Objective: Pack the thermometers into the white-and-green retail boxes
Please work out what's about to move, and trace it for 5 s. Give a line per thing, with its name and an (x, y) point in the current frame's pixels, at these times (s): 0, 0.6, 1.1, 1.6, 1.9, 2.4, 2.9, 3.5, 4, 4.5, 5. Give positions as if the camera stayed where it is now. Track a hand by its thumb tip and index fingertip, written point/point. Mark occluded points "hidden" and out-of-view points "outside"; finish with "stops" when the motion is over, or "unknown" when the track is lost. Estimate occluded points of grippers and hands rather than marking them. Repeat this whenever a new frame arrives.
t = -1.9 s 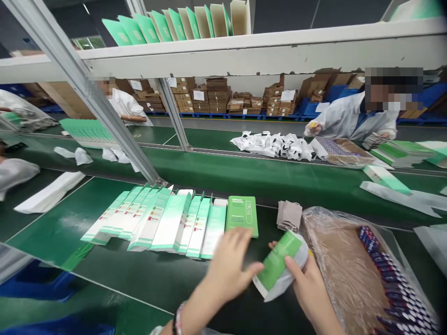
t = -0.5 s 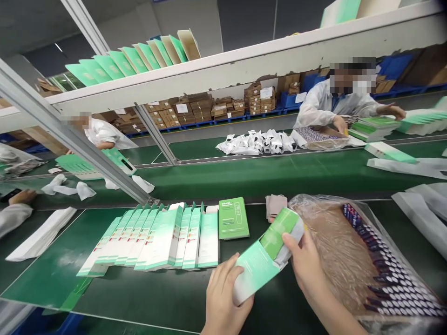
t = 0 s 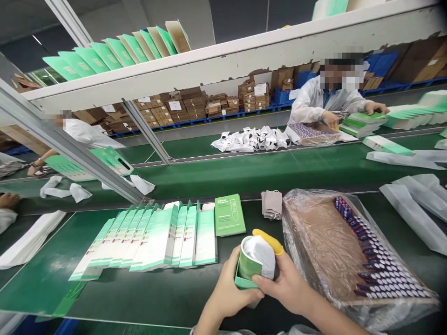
wrapped thermometer with green leaflet: (256, 260) (257, 269) (256, 268) (260, 267) (259, 267) (260, 267) (260, 268) (265, 269) (264, 267) (268, 268) (250, 263)
white-and-green retail box: (246, 277) (257, 272) (255, 270) (260, 266) (260, 267) (261, 267) (261, 268) (266, 270) (267, 267) (272, 267) (253, 259)
small purple battery pack: hidden hidden hidden hidden hidden (322, 253) (323, 263) hidden hidden (275, 265) (255, 258)
left hand: (266, 294)/(249, 245) (273, 284)/(256, 244) (272, 284)/(256, 248) (273, 277)/(261, 251) (273, 279)/(261, 252) (273, 280)/(262, 253) (275, 282)/(262, 254) (283, 282)/(270, 255) (283, 279)/(271, 255) (284, 284)/(270, 254) (235, 266)/(249, 243)
right hand: (255, 276)/(251, 238) (269, 282)/(249, 257) (258, 279)/(254, 268) (336, 209)/(332, 204) (343, 211)/(340, 204) (327, 253)/(325, 256) (323, 264)/(322, 264) (284, 281)/(266, 279) (275, 270)/(272, 269) (303, 232)/(293, 228) (262, 251)/(251, 241)

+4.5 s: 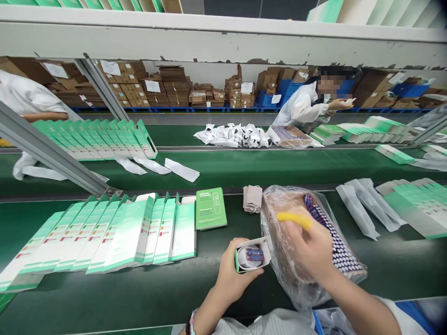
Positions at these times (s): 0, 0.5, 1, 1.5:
wrapped thermometer with green leaflet: (248, 258) (233, 254) hidden hidden
white-and-green retail box: (252, 256) (236, 250) (239, 257) (237, 255)
small purple battery pack: (255, 254) (238, 249) hidden hidden
left hand: (262, 271)/(251, 245) (219, 257)/(232, 235) (244, 291)/(234, 263) (239, 264)/(234, 260)
right hand: (284, 222)/(275, 219) (245, 242)/(234, 233) (248, 247)/(239, 245) (247, 260)/(240, 251)

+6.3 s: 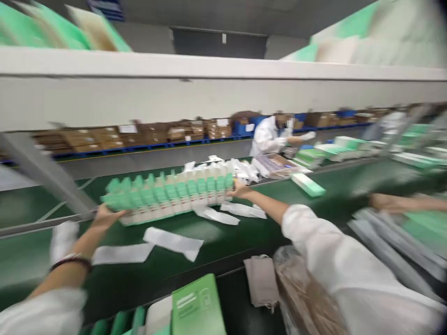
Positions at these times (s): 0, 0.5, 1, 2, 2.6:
row of open white-and-green boxes: (168, 197) (189, 190) (181, 193) (187, 193) (162, 232)
right hand: (223, 189)/(224, 186) (235, 182)/(236, 180) (236, 178)/(232, 171) (200, 188)/(200, 185) (200, 198)/(198, 195)

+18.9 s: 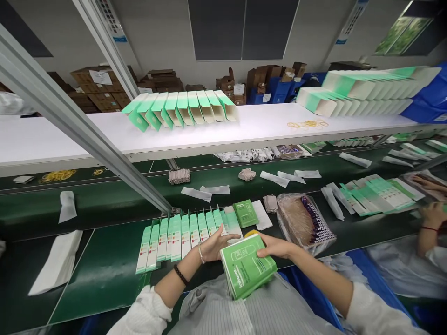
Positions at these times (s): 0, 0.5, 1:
thick stack of green leaflets: (248, 265) (263, 242) (258, 238)
left hand: (227, 229)/(242, 241) (246, 244)/(248, 232) (255, 232)/(253, 225)
right hand: (260, 259)/(248, 243) (276, 241)/(270, 237) (272, 230)/(269, 225)

